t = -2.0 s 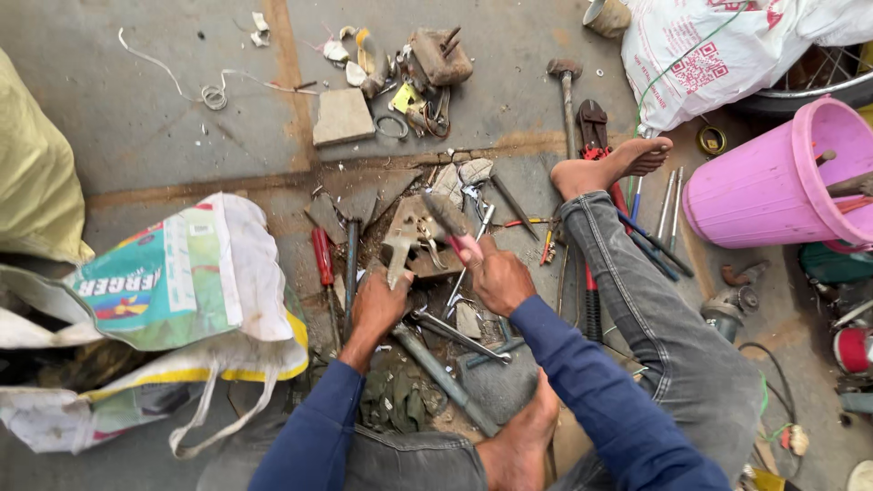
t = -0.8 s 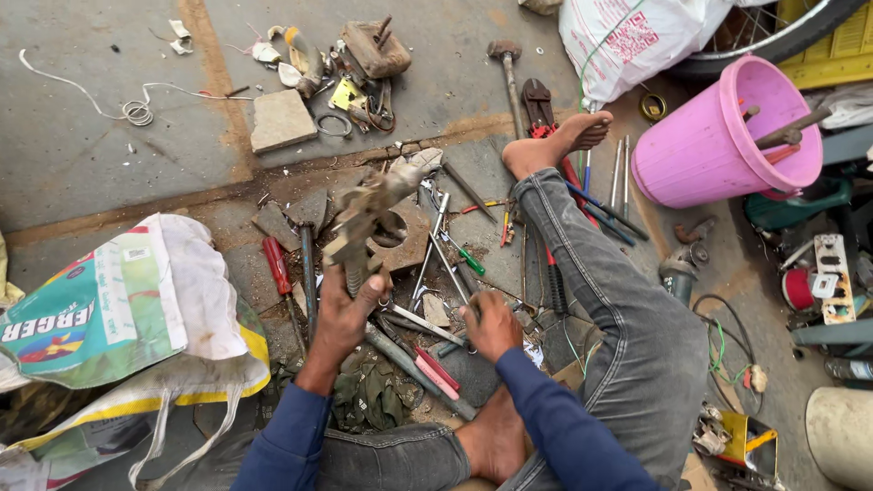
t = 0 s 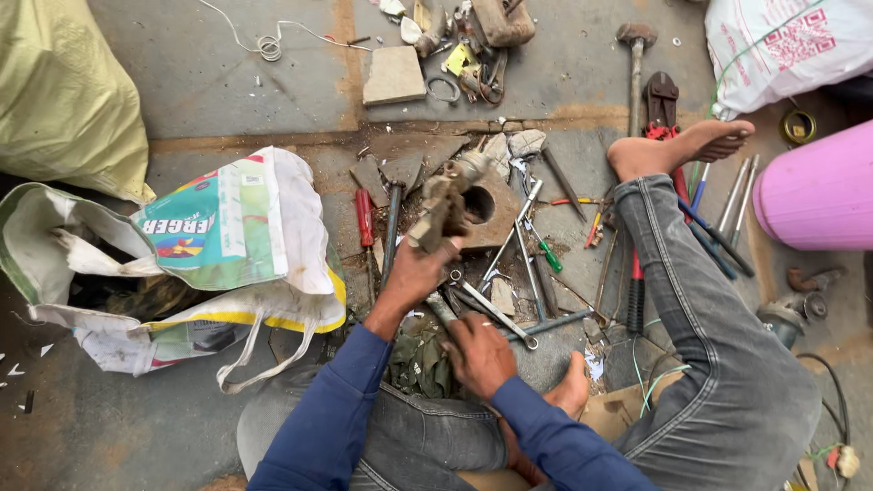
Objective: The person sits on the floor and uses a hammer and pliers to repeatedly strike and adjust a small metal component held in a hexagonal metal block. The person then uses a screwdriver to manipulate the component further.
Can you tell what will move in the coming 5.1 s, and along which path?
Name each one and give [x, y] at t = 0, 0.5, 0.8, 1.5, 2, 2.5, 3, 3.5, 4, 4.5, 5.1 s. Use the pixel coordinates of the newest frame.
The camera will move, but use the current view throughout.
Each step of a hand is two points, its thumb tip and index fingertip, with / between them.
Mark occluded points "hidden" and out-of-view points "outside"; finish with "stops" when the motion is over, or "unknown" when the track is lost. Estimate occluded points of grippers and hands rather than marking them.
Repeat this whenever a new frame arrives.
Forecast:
brass valve assembly with lever: [442, 202] [420, 184] [405, 189] [411, 188] [419, 186] [420, 187] [423, 183] [401, 204] [386, 191] [390, 184] [367, 183]
long red-handled screwdriver: [368, 254] [368, 254] [368, 244] [558, 351] [475, 316] [459, 306] [441, 321] [438, 321] [420, 323] [418, 310] [421, 317]
left hand: [458, 238]/[454, 219] [444, 227]/[451, 208] [430, 222]/[433, 213] [435, 233]/[446, 188] [448, 239]/[454, 212] [442, 243]/[450, 218] [389, 227]/[420, 181] [379, 194]/[403, 192] [366, 203]/[404, 198] [369, 202]/[405, 185] [349, 209]/[399, 195]
right hand: [446, 345]/[453, 324] [367, 274]/[375, 262] [370, 280]/[380, 263] [549, 332]/[541, 304] [479, 315]/[473, 275] [457, 300]/[458, 261] [439, 297]/[443, 262] [434, 301]/[432, 268] [419, 300]/[410, 295] [414, 295]/[409, 281] [417, 302]/[408, 273]

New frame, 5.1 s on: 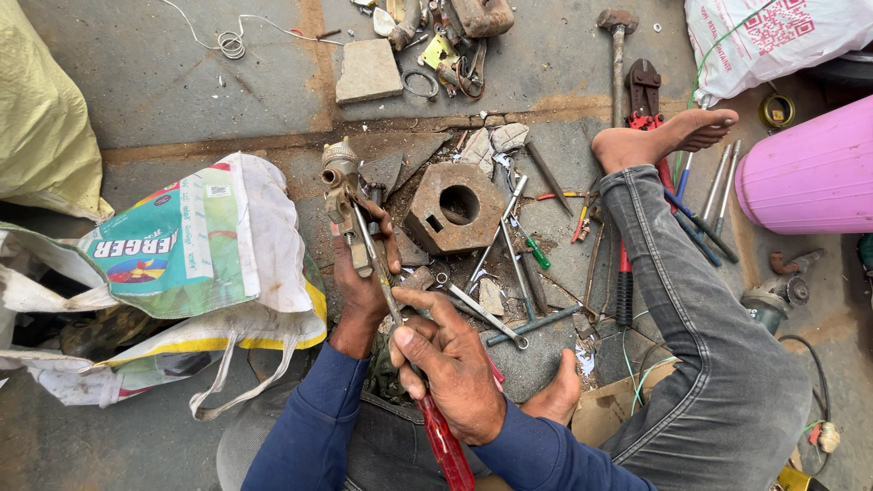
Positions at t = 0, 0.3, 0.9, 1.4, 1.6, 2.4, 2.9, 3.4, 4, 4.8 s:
brass valve assembly with lever: [344, 200] [337, 202] [338, 203] [338, 207] [325, 208] [340, 193] [434, 219] [447, 227] [433, 215] [436, 211]
long red-handled screwdriver: [406, 348] [412, 339] [416, 338] [400, 343] [377, 348] [436, 356] [474, 191] [483, 211] [477, 213] [489, 259]
left hand: [326, 229]/[378, 210] [318, 227]/[373, 212] [318, 227]/[373, 212] [319, 231]/[374, 218] [316, 238]/[364, 220] [321, 216]/[351, 193] [469, 289]/[432, 205] [452, 277]/[440, 213] [442, 240]/[425, 205] [437, 240]/[439, 231]
right hand: [401, 330]/[391, 296] [404, 326]/[395, 291] [407, 322]/[395, 291] [393, 320]/[384, 291] [371, 324]/[369, 305] [416, 311]/[407, 298] [459, 196]/[451, 210] [479, 203]/[459, 226] [461, 207]/[456, 215] [467, 248]/[449, 243]

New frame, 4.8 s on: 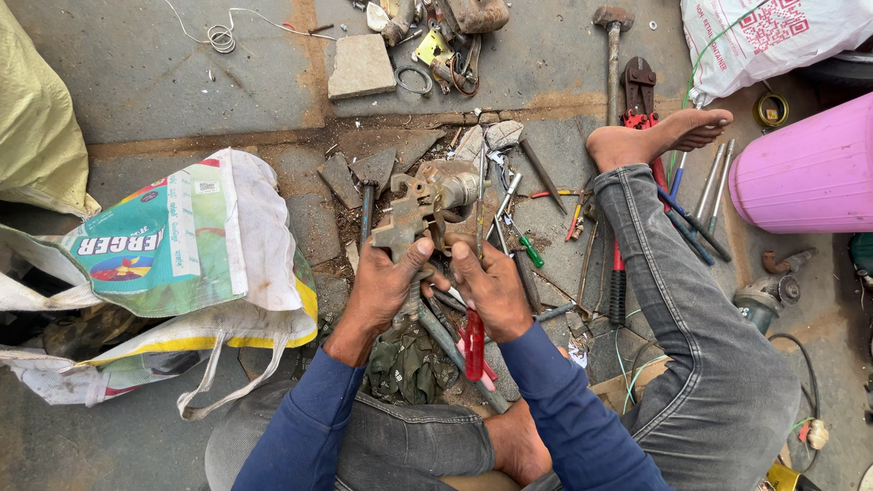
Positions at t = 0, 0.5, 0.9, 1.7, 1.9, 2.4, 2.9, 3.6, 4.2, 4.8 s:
brass valve assembly with lever: [426, 211] [432, 215] [439, 222] [426, 233] [428, 233] [436, 236] [438, 238] [425, 233] [415, 228] [425, 230]
long red-handled screwdriver: [479, 259] [479, 260] [485, 265] [470, 272] [465, 273] [471, 273] [476, 278] [488, 289] [517, 304] [520, 290]
left hand: [426, 240]/[428, 231] [425, 237]/[427, 235] [402, 224]/[405, 222] [377, 221]/[376, 230] [379, 222]/[377, 232] [384, 223]/[382, 232] [395, 222]/[393, 233] [381, 216]/[377, 226] [373, 213]/[370, 223] [381, 215]/[378, 224]
right hand: [456, 248]/[439, 243] [446, 255]/[436, 251] [448, 261]/[447, 255] [425, 274]/[428, 259] [423, 269]/[424, 255] [429, 262]/[425, 255] [439, 263]/[439, 253] [451, 269]/[456, 259] [498, 310]/[499, 275] [514, 300]/[505, 265]

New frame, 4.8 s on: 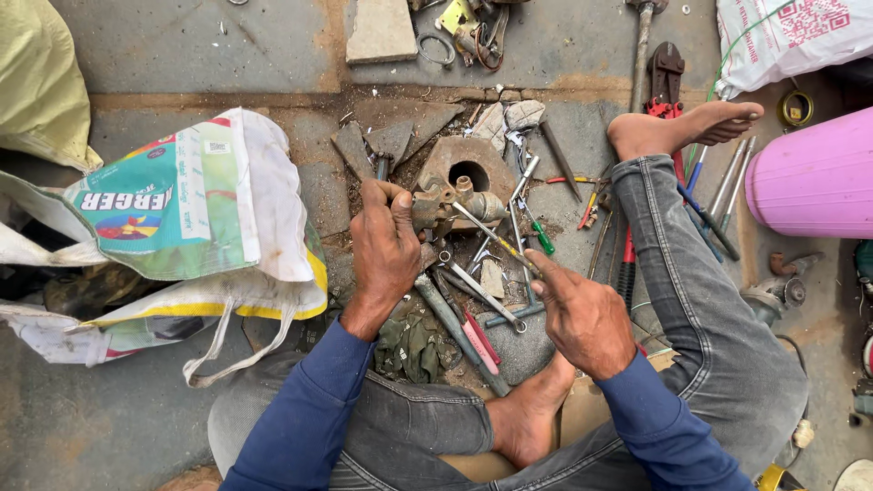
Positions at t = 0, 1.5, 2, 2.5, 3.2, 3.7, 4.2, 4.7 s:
brass valve assembly with lever: [450, 209] [441, 210] [461, 223] [447, 281] [443, 268] [421, 273] [425, 298] [444, 296]
long red-handled screwdriver: [542, 277] [560, 297] [543, 295] [528, 263] [530, 294] [522, 399] [533, 405] [536, 404]
left hand: [406, 190]/[401, 199] [397, 190]/[407, 202] [415, 197]/[421, 213] [456, 245]/[473, 251] [438, 223]/[454, 232] [416, 208]/[425, 221] [423, 215]/[425, 227] [423, 213]/[427, 226]
right hand: [535, 286]/[528, 251] [546, 296]/[543, 266] [523, 290]/[519, 272] [496, 278]/[485, 259] [522, 306]/[505, 264] [536, 408]/[503, 351] [552, 420]/[505, 368] [553, 411]/[506, 363]

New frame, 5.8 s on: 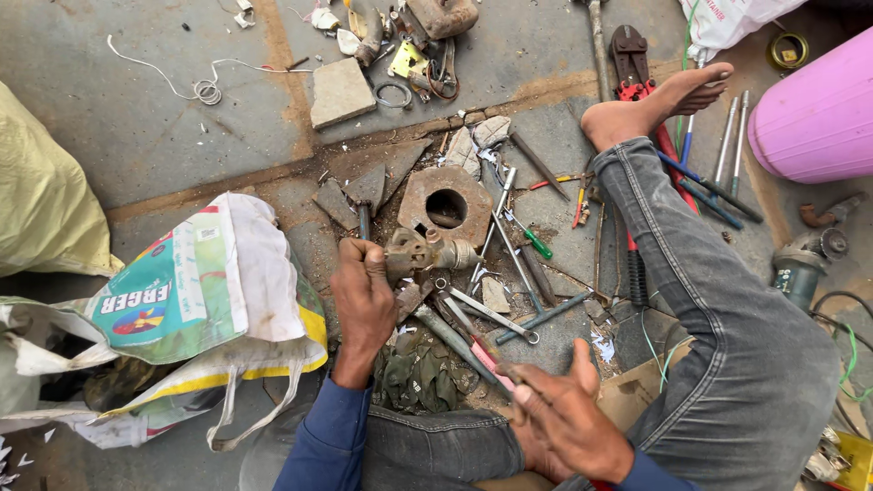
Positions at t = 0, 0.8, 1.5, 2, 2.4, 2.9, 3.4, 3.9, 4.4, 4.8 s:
brass valve assembly with lever: [423, 255] [445, 273] [442, 274] [433, 268] [434, 266] [445, 261] [442, 245] [444, 253] stops
long red-handled screwdriver: [521, 393] [511, 285] [508, 281] [506, 275] [524, 271] [535, 261] [542, 276] [485, 284] [498, 272] [484, 286]
left hand: [374, 244]/[374, 255] [411, 258]/[415, 269] [405, 257]/[405, 271] [393, 255]/[391, 264] [396, 252]/[401, 263] [409, 255]/[421, 257] [436, 265]/[415, 248] stops
right hand: [521, 386]/[501, 365] [489, 270]/[478, 267] [481, 278]/[478, 269] [473, 280]/[485, 257] [484, 271]/[498, 249] [490, 268]/[501, 255] [500, 263]/[512, 259] [454, 292]/[458, 274] [466, 283]/[463, 277] [460, 288]/[456, 284]

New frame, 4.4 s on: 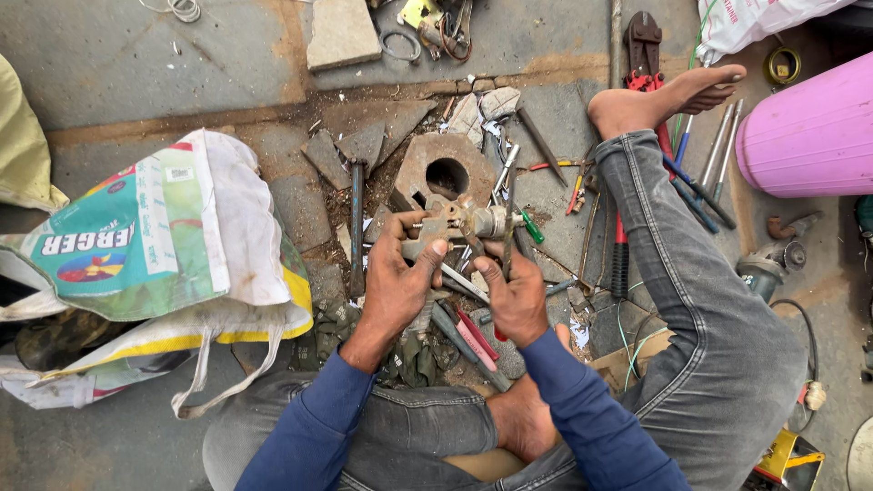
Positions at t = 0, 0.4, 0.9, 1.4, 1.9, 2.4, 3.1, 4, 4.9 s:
brass valve assembly with lever: [454, 226] [456, 229] [459, 227] [464, 231] [387, 252] [395, 254] [427, 265] [386, 312] [396, 323]
long red-handled screwdriver: [507, 252] [491, 265] [502, 266] [516, 268] [494, 292] [600, 256] [641, 263] [478, 416] [499, 425]
left hand: [446, 242]/[430, 220] [450, 242]/[431, 218] [455, 245]/[447, 236] [447, 241]/[437, 227] [379, 223]/[424, 243] [396, 219]/[429, 257] [393, 228]/[396, 227] [342, 259]/[366, 263] [350, 270]/[370, 275]
right hand: [474, 261]/[468, 254] [467, 265]/[460, 260] [484, 258]/[473, 252] [474, 264]/[476, 249] [486, 307]/[477, 296] [607, 272]/[558, 229] [598, 279]/[585, 233] [493, 423]/[469, 389] [505, 435]/[485, 406]

